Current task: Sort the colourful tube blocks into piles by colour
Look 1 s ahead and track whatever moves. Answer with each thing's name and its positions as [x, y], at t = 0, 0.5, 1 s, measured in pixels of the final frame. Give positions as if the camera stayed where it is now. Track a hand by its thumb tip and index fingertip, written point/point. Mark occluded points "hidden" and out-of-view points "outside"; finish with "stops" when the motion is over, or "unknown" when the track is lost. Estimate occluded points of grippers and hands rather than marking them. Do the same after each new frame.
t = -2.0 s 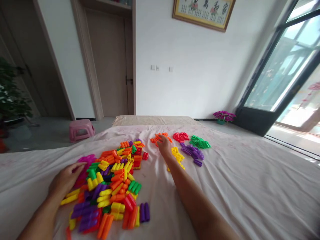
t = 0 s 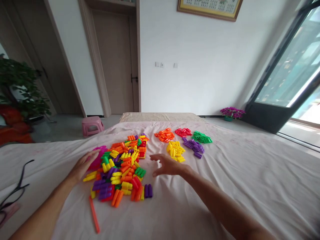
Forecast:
purple double tube block: [149, 191] [150, 167] [158, 159]
green triple tube block: [141, 173] [144, 164] [148, 156]
left hand: [98, 153]/[101, 150] [138, 187]/[140, 167] [147, 179]/[149, 165]
right hand: [154, 174]/[150, 157] [147, 174]/[147, 165] [157, 163]/[154, 154]

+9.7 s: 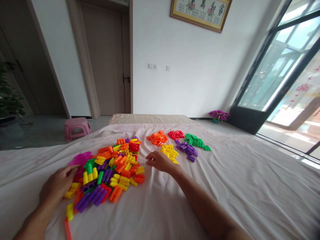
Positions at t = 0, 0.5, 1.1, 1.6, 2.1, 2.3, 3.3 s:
yellow double tube block: hidden [142, 166] [146, 159] [142, 159] hidden hidden hidden
yellow single tube block: hidden hidden hidden hidden [143, 163] [143, 163] [164, 144]
right hand: [148, 162]/[146, 160] [141, 176]/[141, 166] [147, 163]/[147, 157] [143, 162]/[144, 155] [170, 142]/[168, 143] [164, 147]/[161, 145] [168, 146]/[167, 145]

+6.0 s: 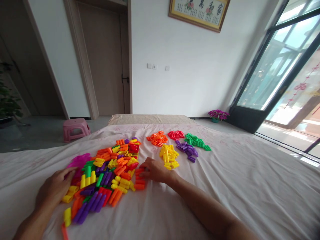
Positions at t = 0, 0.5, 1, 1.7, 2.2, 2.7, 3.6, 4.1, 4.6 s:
orange multi-tube block: [139, 172] [147, 154] [152, 140] hidden hidden hidden hidden hidden hidden
red tube block: hidden hidden hidden [137, 143] [174, 131] hidden hidden hidden hidden
orange double tube block: [140, 185] [140, 185] [140, 185] [140, 185] [140, 185] [140, 185] [155, 148] [159, 135] hidden

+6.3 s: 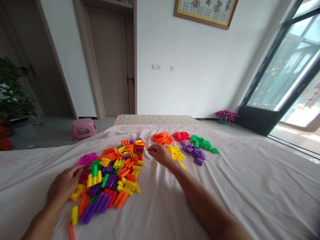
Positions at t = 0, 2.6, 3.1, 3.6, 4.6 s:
long orange stick: [72, 231] [72, 231] [72, 231] [86, 235] hidden
left hand: [82, 168]/[84, 167] [83, 167]/[84, 167] [83, 169]/[85, 165] [91, 234]/[99, 186] [80, 166]/[82, 166]
right hand: [151, 153]/[148, 151] [182, 156]/[179, 153] [177, 155]/[175, 150] [166, 163]/[163, 160] [141, 154]/[144, 147]

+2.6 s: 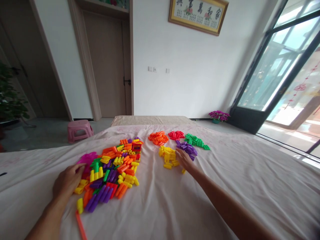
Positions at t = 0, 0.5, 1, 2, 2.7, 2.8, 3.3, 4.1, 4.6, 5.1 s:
long orange stick: [81, 226] [81, 226] [92, 222] hidden hidden hidden hidden hidden hidden hidden
small red and yellow box: [137, 147] [137, 147] [137, 147] [137, 147] [142, 143] [143, 142] [122, 153] [68, 167] stops
thin yellow piece: hidden hidden hidden hidden hidden hidden hidden hidden [141, 143] [118, 153]
left hand: [84, 166]/[84, 166] [85, 167]/[86, 163] [95, 223]/[101, 181] [82, 164]/[83, 164] [85, 164]/[87, 159] [87, 163]/[90, 158] [120, 161]/[114, 146] [78, 166]/[63, 165] [78, 166]/[63, 166] [112, 159]/[112, 152]
right hand: [176, 152]/[174, 150] [172, 151]/[170, 148] [162, 159]/[159, 157] [139, 152]/[141, 146] [140, 148]/[144, 142] [142, 146]/[144, 141] [124, 159]/[124, 150] [140, 156]/[140, 156] [140, 145]/[141, 144] [123, 156]/[124, 155]

